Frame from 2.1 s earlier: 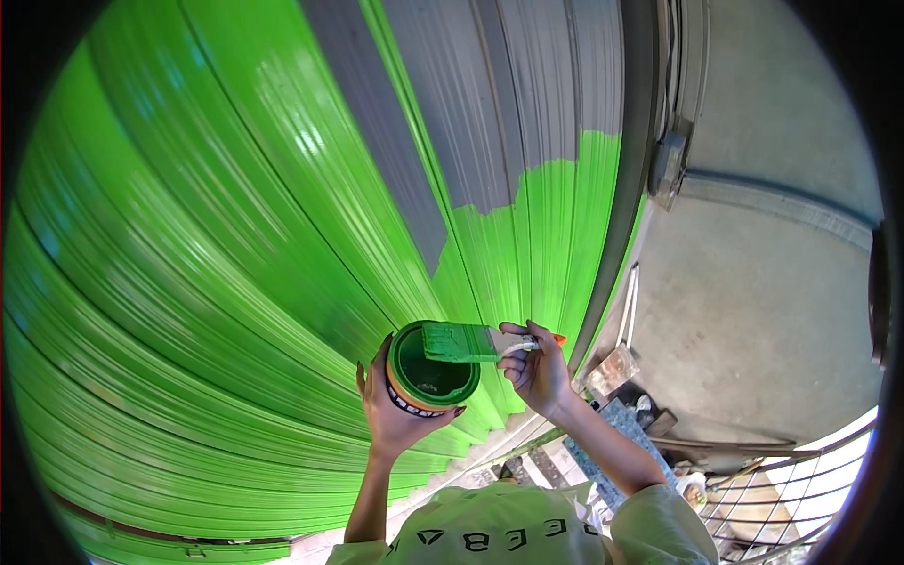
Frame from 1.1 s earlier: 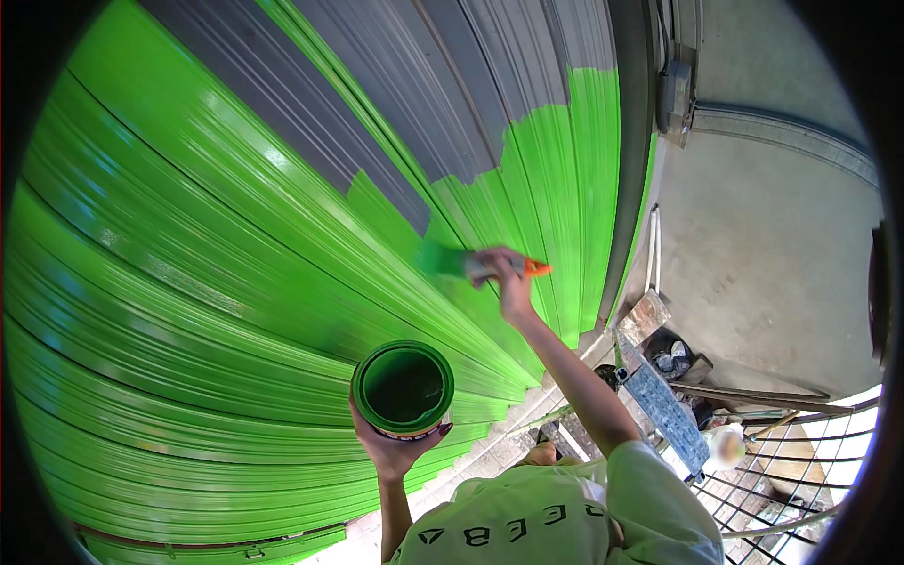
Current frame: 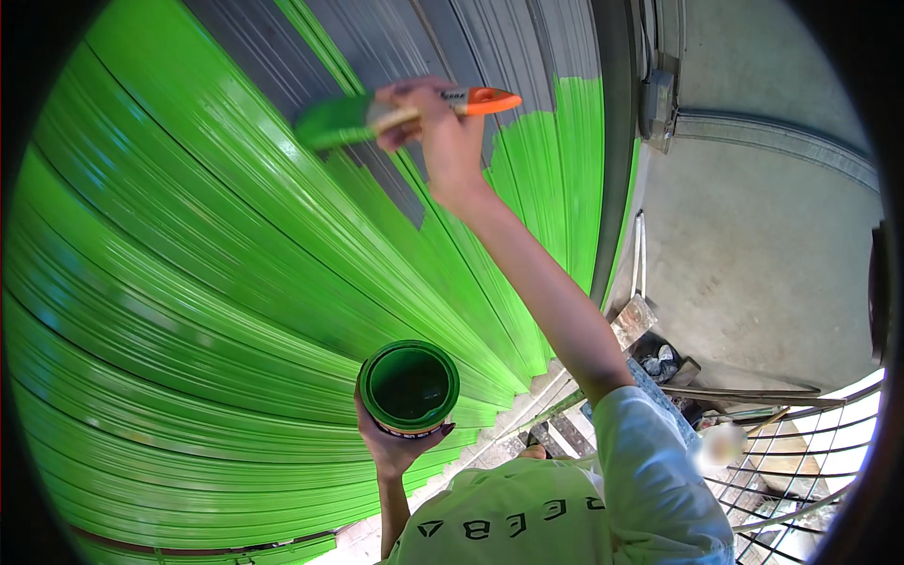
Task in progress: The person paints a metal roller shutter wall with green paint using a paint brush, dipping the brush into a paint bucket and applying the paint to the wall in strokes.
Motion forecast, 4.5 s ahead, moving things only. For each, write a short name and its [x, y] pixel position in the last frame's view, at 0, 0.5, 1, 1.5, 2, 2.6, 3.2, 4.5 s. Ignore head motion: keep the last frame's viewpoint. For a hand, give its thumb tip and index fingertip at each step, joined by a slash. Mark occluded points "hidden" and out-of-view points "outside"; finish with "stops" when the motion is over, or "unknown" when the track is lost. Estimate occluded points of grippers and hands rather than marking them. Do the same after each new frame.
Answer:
can of green paint: [410, 388] [416, 388] [427, 383] [438, 381] [435, 382] [426, 384] [412, 390] [448, 372]
paint brush with orange-tipped handle: [403, 112] [468, 219] [500, 253] [479, 210] [460, 159] [419, 101] [436, 163] [467, 180]
left hand: [449, 426]/[371, 372] [454, 426]/[382, 369] [463, 422]/[385, 362] [475, 419]/[398, 360] [472, 420]/[394, 361] [460, 419]/[387, 365] [447, 427]/[386, 371] [481, 409]/[406, 351]
right hand: [408, 97]/[390, 107] [471, 204]/[461, 210] [500, 228]/[491, 236] [489, 198]/[480, 201] [477, 149]/[463, 149] [413, 105]/[403, 100] [426, 162]/[421, 166] [464, 160]/[460, 170]

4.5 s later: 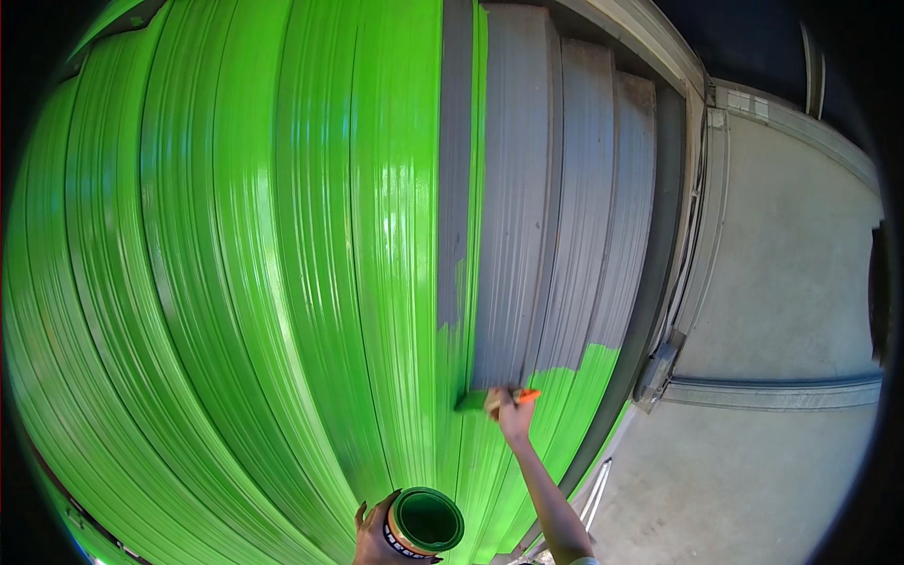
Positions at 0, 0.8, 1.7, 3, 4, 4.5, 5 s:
can of green paint: [424, 524] [420, 525] [407, 504] [407, 513] [397, 485] [368, 497] [367, 502]
paint brush with orange-tipped handle: [497, 400] [510, 419] [486, 487] [456, 529] [523, 377] [511, 286] [489, 412]
left hand: [438, 560]/[398, 496] [433, 558]/[399, 497] [407, 533]/[395, 459] [410, 543]/[419, 470] [420, 529]/[371, 449] [386, 537]/[345, 467] [383, 543]/[346, 474]
right hand: [501, 384]/[496, 390] [519, 410]/[511, 412] [488, 500]/[470, 479] [469, 534]/[444, 535] [544, 387]/[520, 376] [526, 274]/[513, 271] [502, 396]/[491, 397]

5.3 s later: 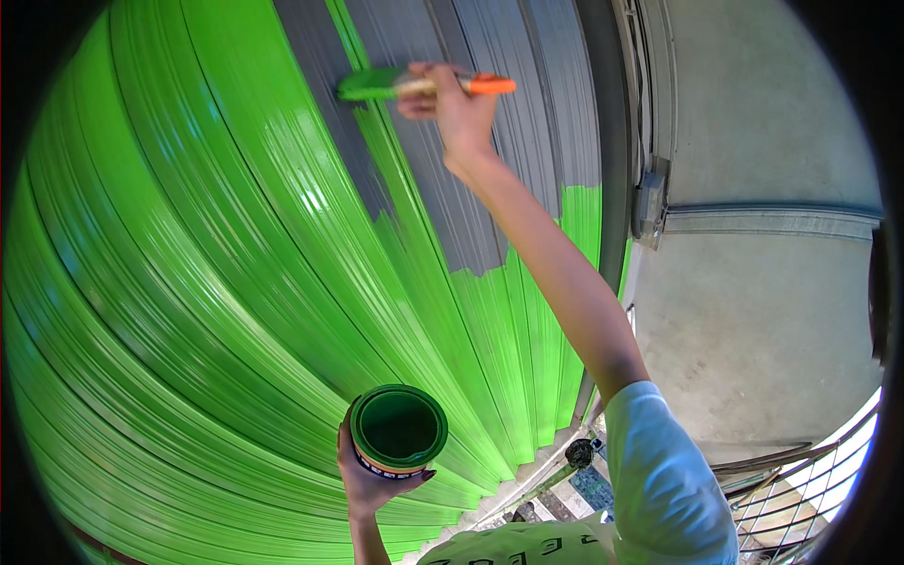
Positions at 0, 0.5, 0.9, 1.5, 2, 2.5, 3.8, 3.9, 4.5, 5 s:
paint brush with orange-tipped handle: [422, 86] [461, 234] [438, 188] [417, 108] [436, 186] [461, 261] [452, 213] [419, 128] [375, 64] [437, 178]
right hand: [434, 86]/[415, 90] [457, 216]/[448, 222] [448, 173]/[435, 176] [427, 100]/[409, 106] [435, 173]/[426, 169] [460, 253]/[448, 242] [445, 200]/[435, 196] [418, 130]/[407, 121] [363, 69]/[361, 68] [434, 151]/[423, 152]

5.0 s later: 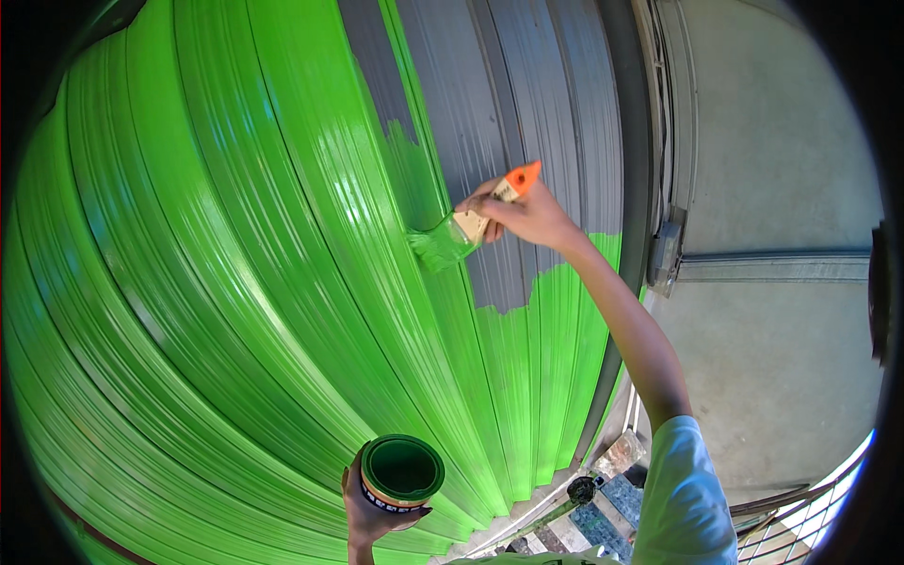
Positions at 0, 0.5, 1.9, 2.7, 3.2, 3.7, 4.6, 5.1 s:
can of green paint: [401, 473] [406, 474] [414, 457] [421, 469] [424, 450] [464, 453] [487, 466] [489, 468]
paint brush with orange-tipped handle: [473, 220] [442, 103] [486, 413] [470, 478] [500, 405] [528, 407] [557, 427] [555, 431]
left hand: [427, 507]/[379, 451] [430, 508]/[382, 453] [434, 497]/[381, 421] [439, 499]/[418, 421] [451, 487]/[387, 415] [491, 491]/[431, 420] [508, 513]/[449, 432] [515, 510]/[462, 432]
right hand: [472, 193]/[461, 192] [446, 100]/[430, 92] [486, 406]/[469, 395] [480, 487]/[459, 486] [514, 389]/[493, 371] [554, 388]/[542, 393] [582, 412]/[572, 416] [580, 414]/[570, 419]

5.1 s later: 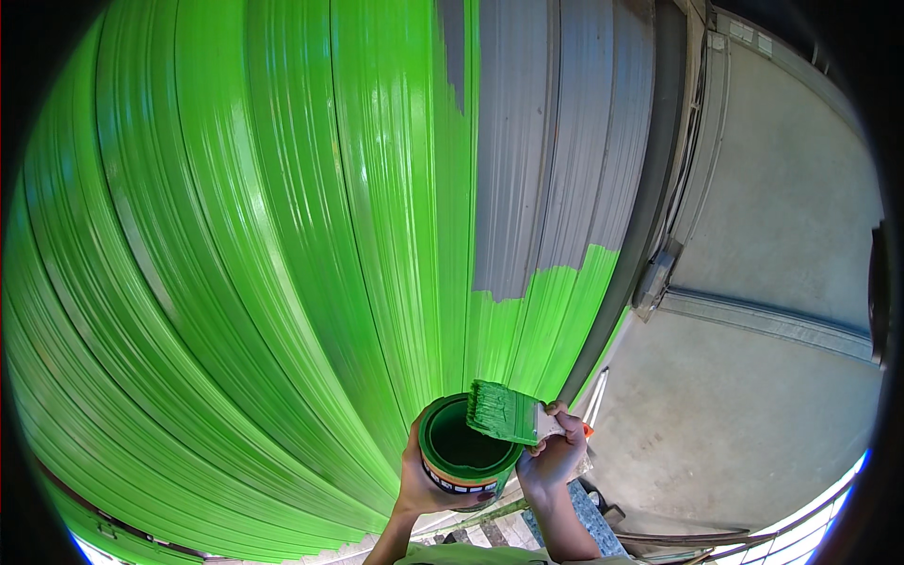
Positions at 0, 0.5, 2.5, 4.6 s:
can of green paint: [468, 448] [447, 432] [386, 438] [384, 441]
paint brush with orange-tipped handle: [537, 420] [522, 393] [520, 119] outside
left hand: [488, 493]/[445, 407] [472, 467]/[413, 398] [418, 473]/[369, 411] [412, 484]/[361, 423]
right hand: [563, 407]/[554, 409] [533, 355]/[508, 369] [526, 90]/[511, 98] outside

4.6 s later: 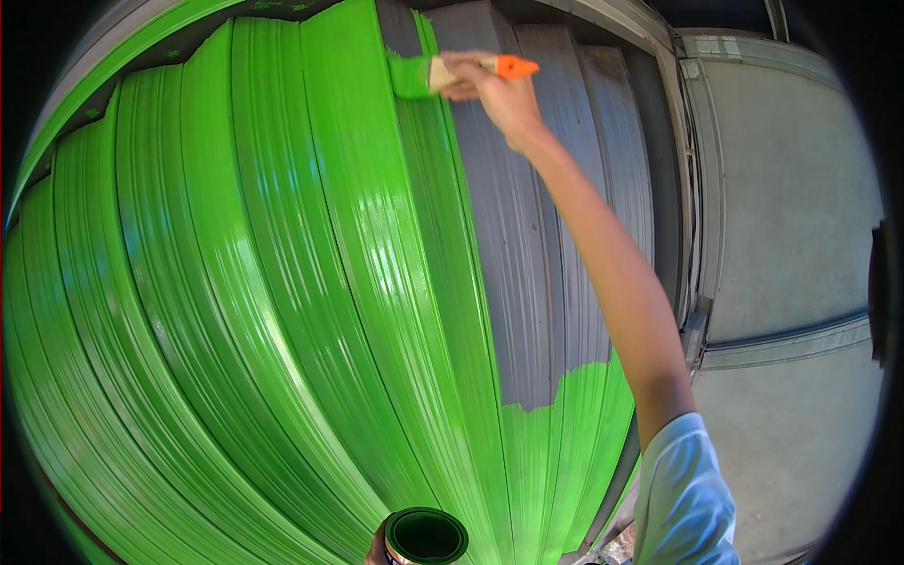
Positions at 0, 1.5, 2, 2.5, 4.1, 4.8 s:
can of green paint: [425, 538] [425, 547] [422, 556] [476, 527] [479, 499] [450, 469]
paint brush with orange-tipped handle: [455, 72] [497, 176] [529, 407] [565, 482] [551, 464] [529, 433]
left hand: outside/[405, 523] [454, 564]/[408, 517] outside/[411, 533] [489, 557]/[452, 497] [503, 533]/[448, 469] [480, 502]/[408, 439]
right hand: [451, 60]/[442, 61] [511, 158]/[493, 162] [532, 395]/[522, 395] [574, 466]/[563, 469] [573, 445]/[554, 456] [563, 397]/[536, 419]

